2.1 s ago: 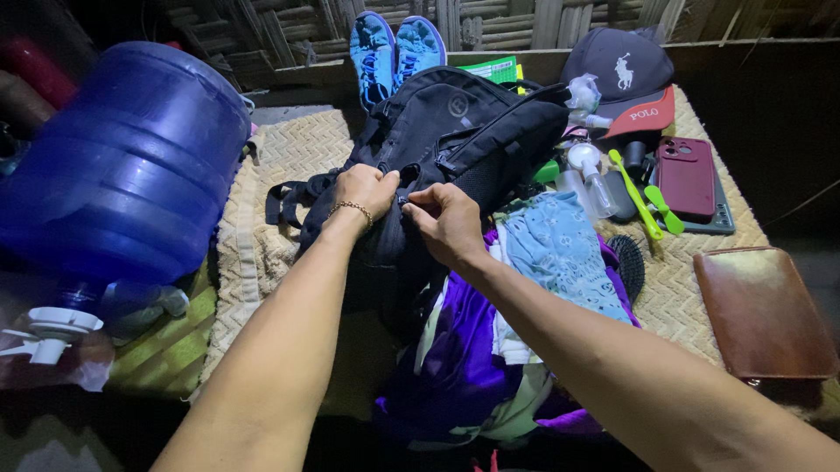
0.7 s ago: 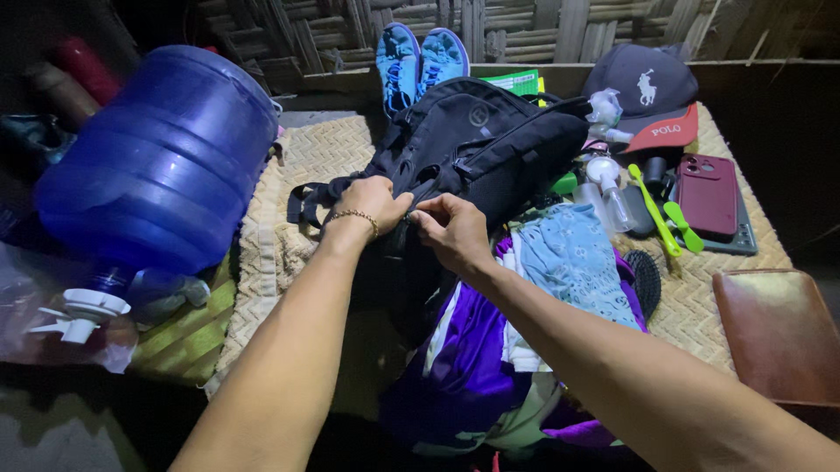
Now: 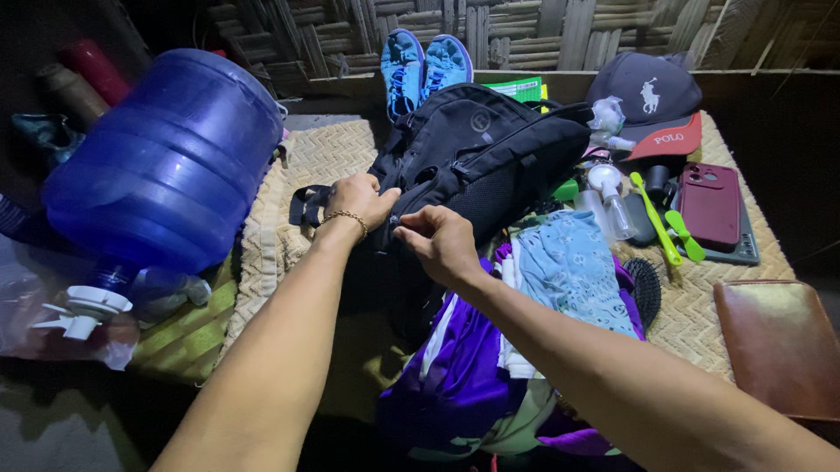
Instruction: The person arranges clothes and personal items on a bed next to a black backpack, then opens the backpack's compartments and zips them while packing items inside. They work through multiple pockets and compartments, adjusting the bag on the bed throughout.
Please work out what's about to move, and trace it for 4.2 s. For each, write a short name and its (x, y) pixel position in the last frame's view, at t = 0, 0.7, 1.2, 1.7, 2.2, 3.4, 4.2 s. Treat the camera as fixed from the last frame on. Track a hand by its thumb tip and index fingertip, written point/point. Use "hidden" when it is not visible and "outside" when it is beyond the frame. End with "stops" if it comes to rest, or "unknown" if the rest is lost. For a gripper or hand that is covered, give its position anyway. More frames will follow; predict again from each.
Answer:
black backpack: (450, 181) (455, 183) (459, 187) (453, 204) (472, 230) (487, 240) (492, 240)
left hand: (397, 194)/(377, 196) (395, 192)/(375, 203) (418, 210)/(398, 192) (461, 225)/(447, 230) (374, 189)/(372, 171) (414, 189)/(407, 183) (419, 165)/(409, 172)
right hand: (399, 231)/(405, 221) (397, 275)/(401, 265) (419, 295)/(423, 290) (489, 187)/(491, 181) (392, 197)/(407, 163) (431, 187)/(437, 166) (419, 187)/(429, 176)

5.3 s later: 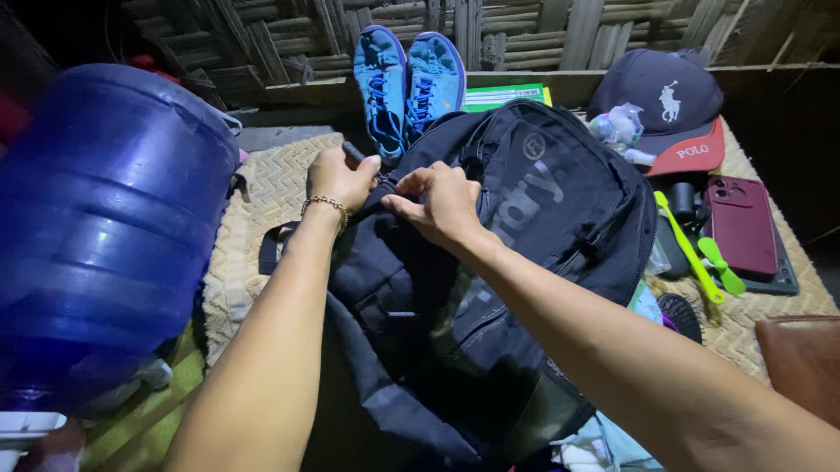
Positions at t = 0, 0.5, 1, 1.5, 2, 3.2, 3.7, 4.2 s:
left hand: (376, 159)/(370, 174) (390, 159)/(379, 170) (376, 168)/(363, 179) (369, 172)/(359, 185) (371, 161)/(365, 177) (333, 193)/(336, 211) (335, 182)/(335, 199) (325, 206)/(329, 220)
right hand: (388, 204)/(401, 191) (399, 203)/(415, 196) (403, 209)/(416, 201) (399, 204)/(415, 196) (395, 194)/(409, 189) (393, 197)/(406, 199) (389, 188)/(398, 184) (390, 199)/(401, 196)

